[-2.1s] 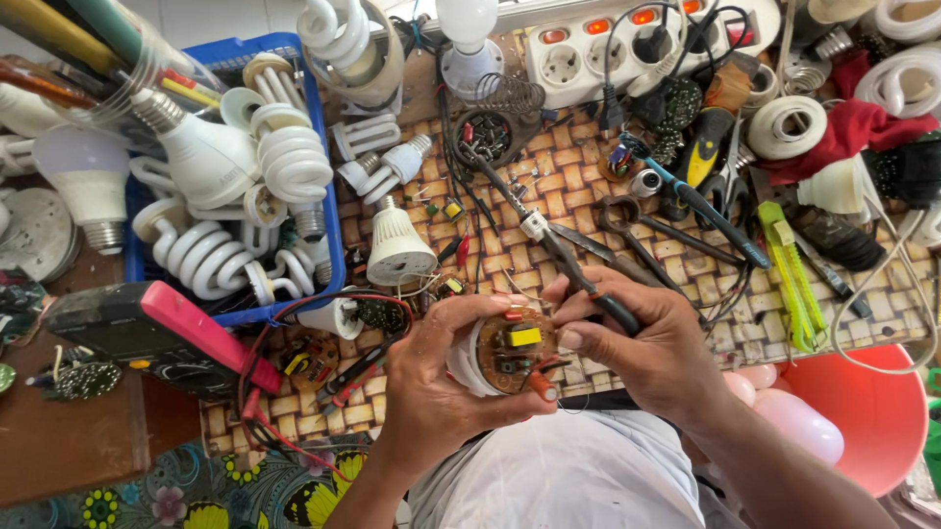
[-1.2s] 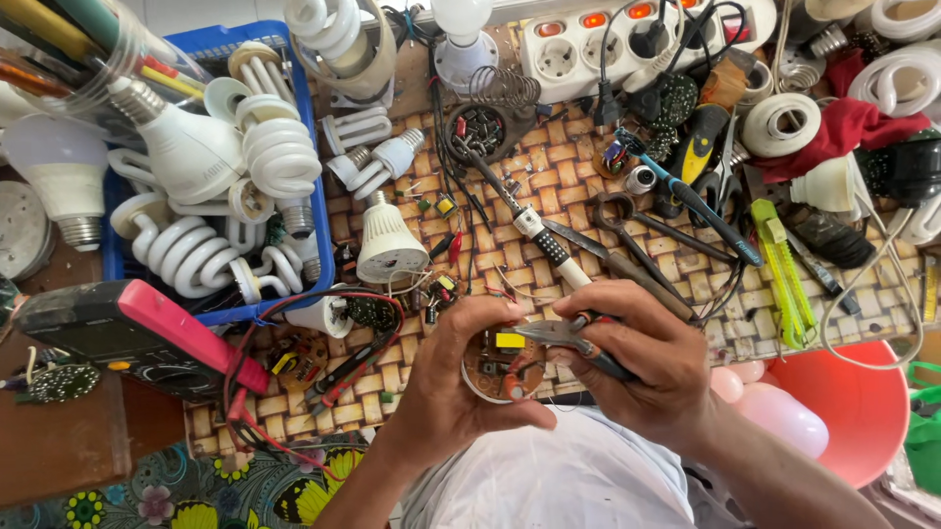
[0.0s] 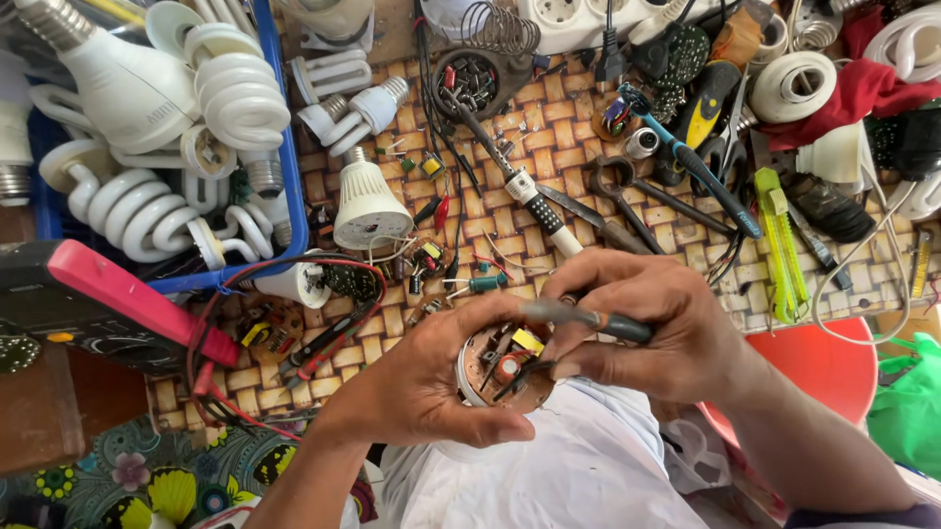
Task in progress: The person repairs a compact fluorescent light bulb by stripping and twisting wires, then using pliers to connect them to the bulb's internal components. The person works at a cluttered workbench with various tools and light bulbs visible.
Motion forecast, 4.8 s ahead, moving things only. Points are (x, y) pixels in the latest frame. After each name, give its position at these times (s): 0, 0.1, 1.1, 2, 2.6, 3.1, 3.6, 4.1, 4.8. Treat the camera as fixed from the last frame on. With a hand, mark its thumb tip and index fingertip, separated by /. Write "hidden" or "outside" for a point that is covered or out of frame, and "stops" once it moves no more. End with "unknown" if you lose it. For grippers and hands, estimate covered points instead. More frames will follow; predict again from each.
white spiral CFL bulb with exposed circuit board: (500, 370) (497, 367) (471, 389) (483, 371) (470, 363) (467, 364) (470, 363) (467, 384) (459, 384)
black-handled needle-nose pliers: (591, 319) (585, 313) (572, 324) (609, 315) (571, 325) (574, 319) (587, 328) (588, 327) (582, 322)
left hand: (525, 432)/(552, 322) (522, 421)/(547, 316) (519, 383)/(529, 319) (503, 346)/(506, 280) (480, 319)/(489, 273) (480, 324)/(489, 275) (490, 321)/(492, 284) (493, 347)/(511, 312) (493, 336)/(496, 284)
right hand: (560, 371)/(553, 350) (558, 361)/(548, 338) (559, 347)/(570, 335) (590, 327)/(572, 321) (564, 341)/(574, 343) (567, 335)/(575, 333) (579, 341)/(599, 348) (583, 346)/(616, 344) (588, 340)/(610, 315)

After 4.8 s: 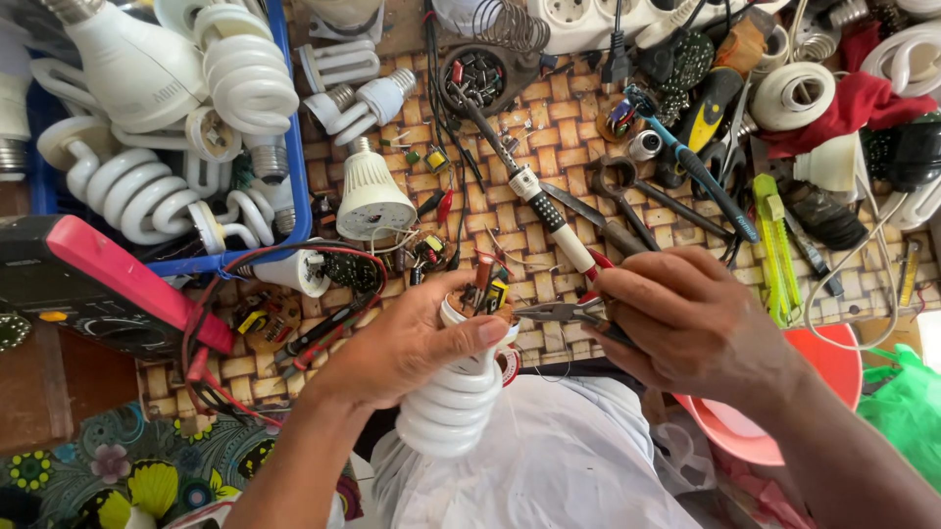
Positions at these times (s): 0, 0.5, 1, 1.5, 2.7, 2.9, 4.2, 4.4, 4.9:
white spiral CFL bulb with exposed circuit board: (459, 373) (458, 381) (487, 348) (487, 360) (483, 356) (484, 355) (446, 370) (457, 372) (466, 371)
black-handled needle-nose pliers: (582, 314) (597, 325) (576, 328) (576, 326) (581, 328) (582, 327) (601, 325) (608, 315) (592, 322)
left hand: (496, 324)/(496, 277) (499, 349)/(525, 307) (486, 322)/(511, 270) (484, 327)/(511, 278) (482, 320)/(504, 274) (486, 320)/(503, 274) (496, 334)/(498, 285) (499, 324)/(515, 322) (492, 308)/(494, 275)
right hand: (588, 332)/(610, 308) (599, 340)/(623, 372) (573, 348)/(590, 350) (574, 348)/(570, 334) (575, 344)/(585, 344) (576, 342)/(590, 347) (608, 343)/(632, 358) (611, 332)/(633, 371) (594, 341)/(591, 324)

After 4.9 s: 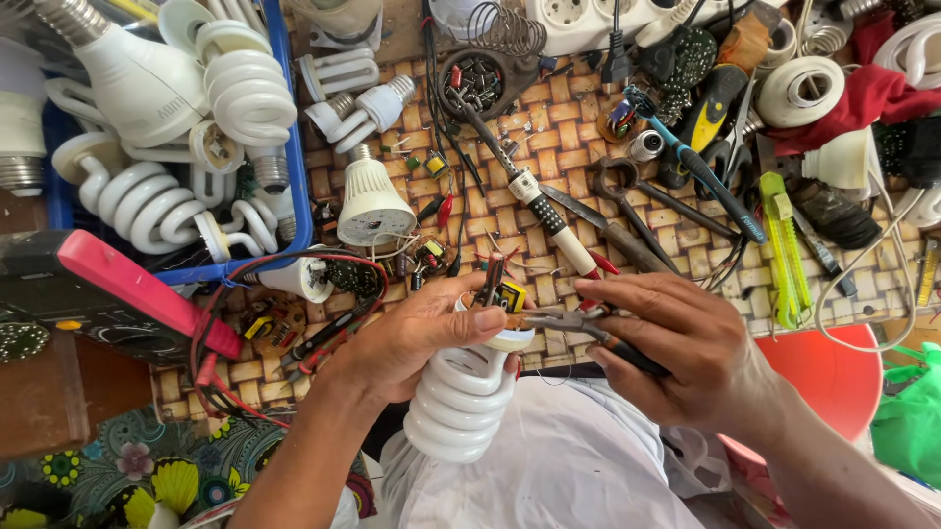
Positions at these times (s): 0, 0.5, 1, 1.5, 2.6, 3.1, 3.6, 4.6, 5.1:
white spiral CFL bulb with exposed circuit board: (469, 378) (468, 379) (468, 379) (466, 370) (451, 366) (469, 360) stops
black-handled needle-nose pliers: (594, 329) (596, 334) (595, 337) (588, 336) (584, 326) (576, 322) (580, 320) (587, 324) (588, 325)
left hand: (493, 316)/(498, 280) (499, 319)/(519, 309) (501, 321)/(513, 306) (492, 312)/(507, 296) (486, 313)/(504, 293) (474, 295)/(497, 282) (477, 299)/(487, 281) (480, 299)/(478, 261) (484, 299)/(484, 262)
right hand: (596, 349)/(594, 331) (598, 353)/(598, 341) (600, 359)/(611, 350) (590, 360)/(623, 356) (586, 347)/(618, 360) (573, 342)/(581, 337) (580, 341)/(586, 333) (585, 342)/(609, 343) (582, 342)/(608, 343)

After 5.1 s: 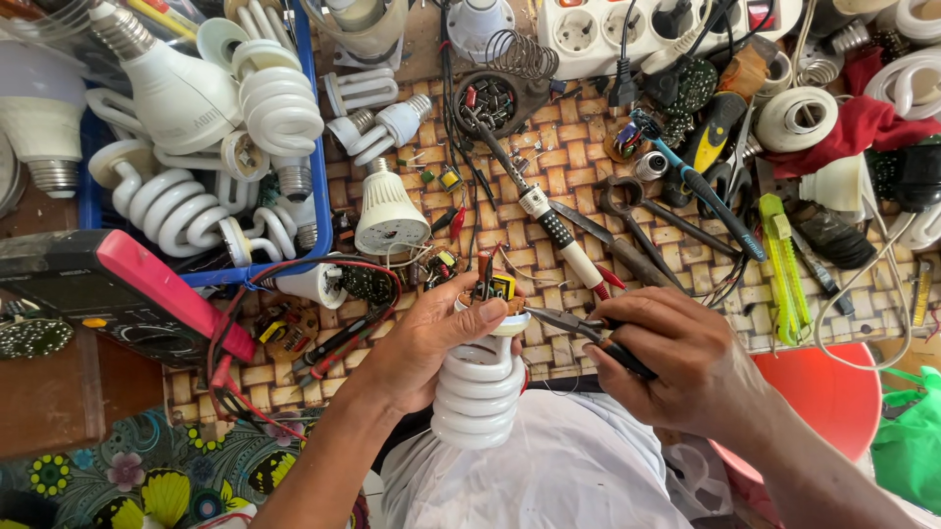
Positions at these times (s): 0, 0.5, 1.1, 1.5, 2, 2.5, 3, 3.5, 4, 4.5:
white spiral CFL bulb with exposed circuit board: (482, 366) (482, 365) (481, 366) (481, 370) (486, 371) (489, 371) (471, 383) (471, 372) (458, 310) (412, 287)
black-handled needle-nose pliers: (597, 334) (599, 331) (597, 329) (602, 342) (611, 330) (603, 335) (598, 342) (612, 344) (617, 360) (586, 369)
left hand: (497, 306)/(495, 272) (496, 305)/(486, 271) (499, 304)/(486, 270) (506, 308)/(497, 277) (500, 307)/(479, 273) (513, 312)/(520, 299) (520, 338)/(520, 293) (509, 356)/(515, 296) (529, 370)/(465, 290) (466, 374)/(434, 345)
right hand: (592, 349)/(616, 352) (594, 348)/(615, 349) (594, 346)/(611, 347) (598, 356)/(623, 357) (612, 344)/(619, 338) (605, 352)/(619, 347) (610, 362)/(634, 342) (615, 362)/(684, 401) (633, 383)/(664, 453) (621, 364)/(652, 450)

